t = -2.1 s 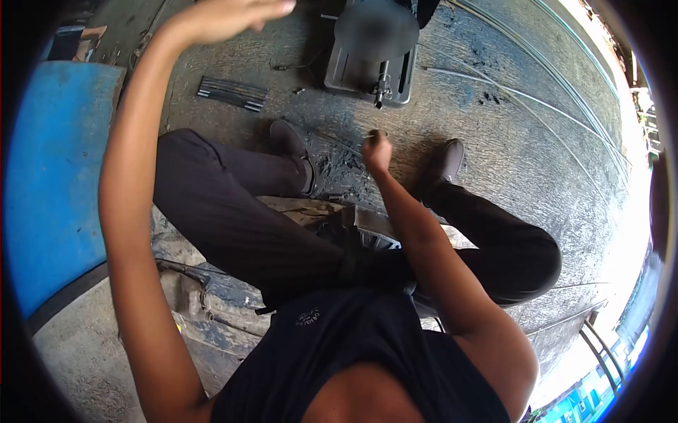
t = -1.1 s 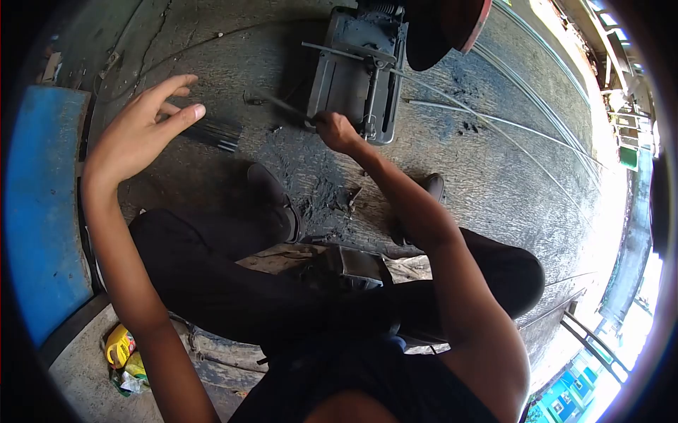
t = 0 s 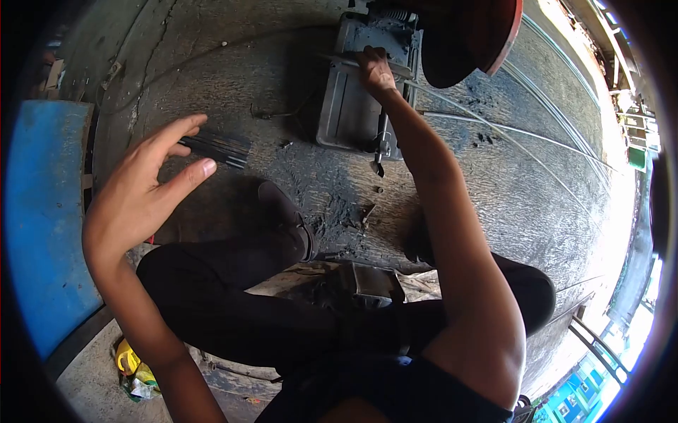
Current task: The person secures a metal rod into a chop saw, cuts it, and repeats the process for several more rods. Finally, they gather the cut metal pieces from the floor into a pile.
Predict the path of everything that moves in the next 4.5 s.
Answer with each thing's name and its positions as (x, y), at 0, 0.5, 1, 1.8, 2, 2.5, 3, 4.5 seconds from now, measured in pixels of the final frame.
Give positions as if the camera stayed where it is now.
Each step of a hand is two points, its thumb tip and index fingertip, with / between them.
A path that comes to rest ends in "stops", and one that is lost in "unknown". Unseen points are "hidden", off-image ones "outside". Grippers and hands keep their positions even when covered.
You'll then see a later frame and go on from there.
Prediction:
right hand: (362, 66)/(352, 54) (367, 66)/(362, 59) (353, 63)/(347, 55) (335, 59)/(337, 51) (335, 58)/(338, 52) (332, 59)/(337, 49) (330, 80)/(337, 70) (444, 94)/(439, 97)

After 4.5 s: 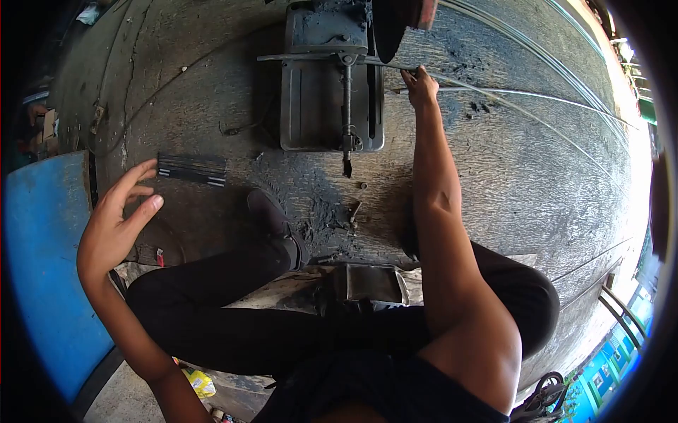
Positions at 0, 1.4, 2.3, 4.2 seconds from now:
long thin metal rod: (487, 94) (474, 89) (474, 88) (510, 106)
chop saw head with red handle and blade guard: (403, 15) (403, 15) (403, 15) outside
right hand: (419, 66)/(416, 70) (396, 59)/(388, 71) (393, 58)/(385, 70) unknown

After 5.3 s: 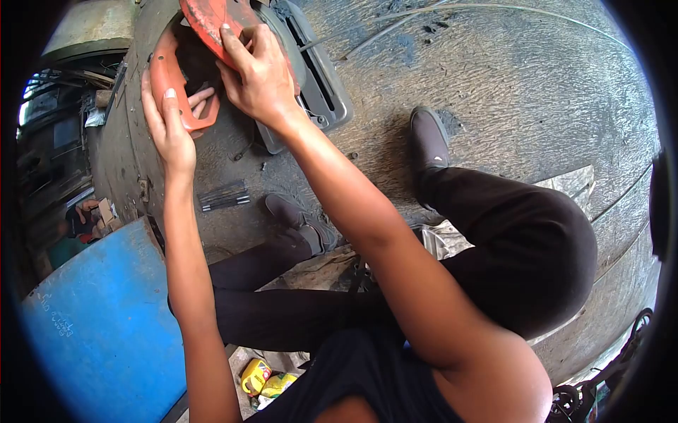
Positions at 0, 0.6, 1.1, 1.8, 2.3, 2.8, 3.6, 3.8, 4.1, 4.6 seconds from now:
long thin metal rod: (466, 6) (466, 6) (466, 6) (403, 14) (400, 13) (395, 12) (400, 9) (418, 5) (406, 7) (396, 8)
chop saw head with red handle and blade guard: (212, 48) (205, 55) (212, 41) hidden hidden hidden (202, 48) (208, 50) (218, 48) (230, 52)
left hand: (168, 90)/(156, 69) (174, 90)/(156, 71) (99, 28)/(111, 11) (95, 29)/(112, 9) (105, 31)/(120, 13) (101, 38)/(117, 23) (109, 58)/(120, 45) (141, 85)/(153, 76) (152, 94)/(164, 91) (182, 113)/(192, 110)
right hand: (223, 65)/(226, 31) (222, 66)/(225, 33) outside (323, 34)/(324, 47) (324, 34)/(324, 47) (321, 34)/(323, 49) (328, 40)/(326, 47) stops

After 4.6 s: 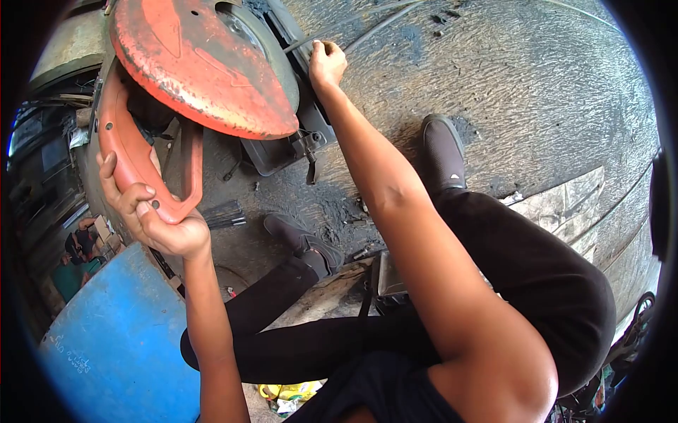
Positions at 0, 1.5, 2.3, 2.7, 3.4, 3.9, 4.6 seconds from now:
long thin metal rod: (418, 2) (413, 1) outside outside (427, 0) (454, 6) (454, 6)
chop saw head with red handle and blade guard: (185, 85) (218, 98) (213, 100) (210, 97) (211, 64) (166, 84) (169, 85)
left hand: (137, 202)/(151, 188) (152, 208)/(197, 174) (151, 210)/(203, 185) (148, 213)/(203, 191) (170, 194)/(187, 171) (117, 240)/(160, 195) (145, 290)/(137, 269)
right hand: (318, 41)/(318, 45) (307, 25)/(310, 29) (314, 43)/(317, 43) (313, 42)/(317, 41) (310, 49)/(314, 46) (366, 91)/(366, 89) (291, 207)/(307, 208)

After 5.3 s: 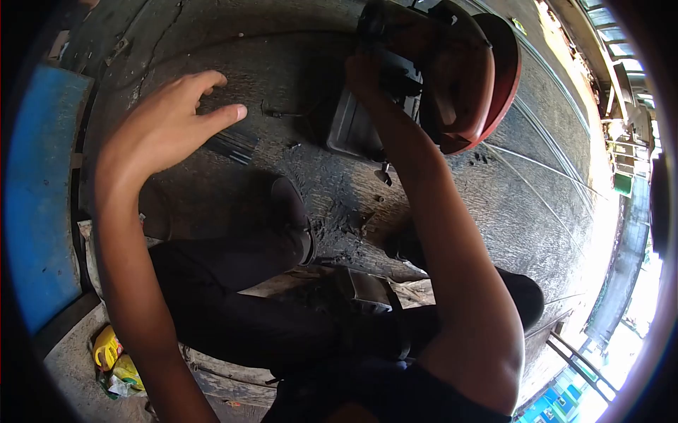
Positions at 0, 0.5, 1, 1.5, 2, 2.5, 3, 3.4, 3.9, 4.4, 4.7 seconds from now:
short flat metal bar: hidden (324, 68) (280, 146) (284, 152) stops
chop saw head with red handle and blade guard: (466, 79) (466, 79) (466, 79) (468, 87) (456, 85) (454, 87) stops
metal vise crank handle: (386, 176) (386, 176) (386, 176) (382, 173) (381, 173) (374, 166) (380, 173) (382, 173) (380, 175) (381, 175) (377, 172)
left hand: (239, 111)/(215, 81) (246, 107)/(221, 77) (274, 103)/(245, 69) (495, 114)/(474, 48) (490, 127)/(493, 84) (490, 113)/(488, 86) (487, 114)/(489, 86) (488, 117)/(488, 85) (479, 114)/(494, 86) (494, 128)/(498, 92) (503, 133)/(497, 92)
right hand: (351, 69)/(352, 64) (310, 69)/(306, 60) (270, 165)/(268, 159) (388, 177)/(393, 174) (390, 175)/(395, 175) (377, 171)/(374, 169) (397, 174)/(384, 170) (383, 173)/(387, 171) (399, 174)/(380, 167) (378, 175)/(389, 175) (385, 168)/(377, 173)

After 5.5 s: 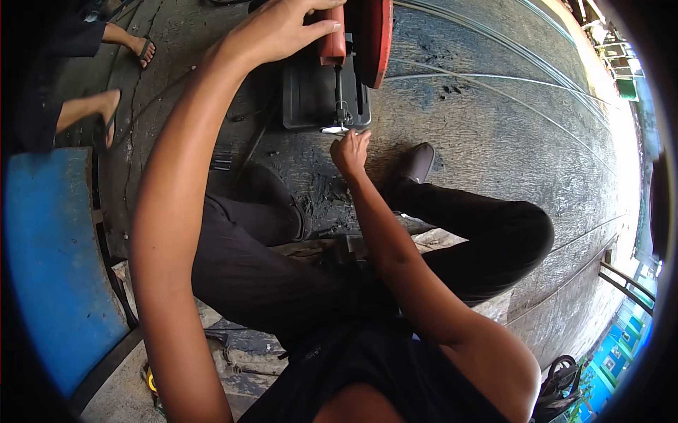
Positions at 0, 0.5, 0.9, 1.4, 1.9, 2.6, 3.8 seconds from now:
chop saw head with red handle and blade guard: (350, 30) (352, 36) (351, 29) (350, 26) (353, 39) (359, 44) hidden
left hand: (339, 27)/(339, 3) (346, 24)/outside (343, 23)/outside (344, 22)/outside (341, 22)/(289, 3) (349, 19)/(329, 20) unknown
right hand: (343, 140)/(351, 133) (328, 127)/(339, 128) (340, 126)/(334, 131) (361, 116)/(354, 124) (367, 107)/(368, 119) (374, 110)/(372, 117) unknown

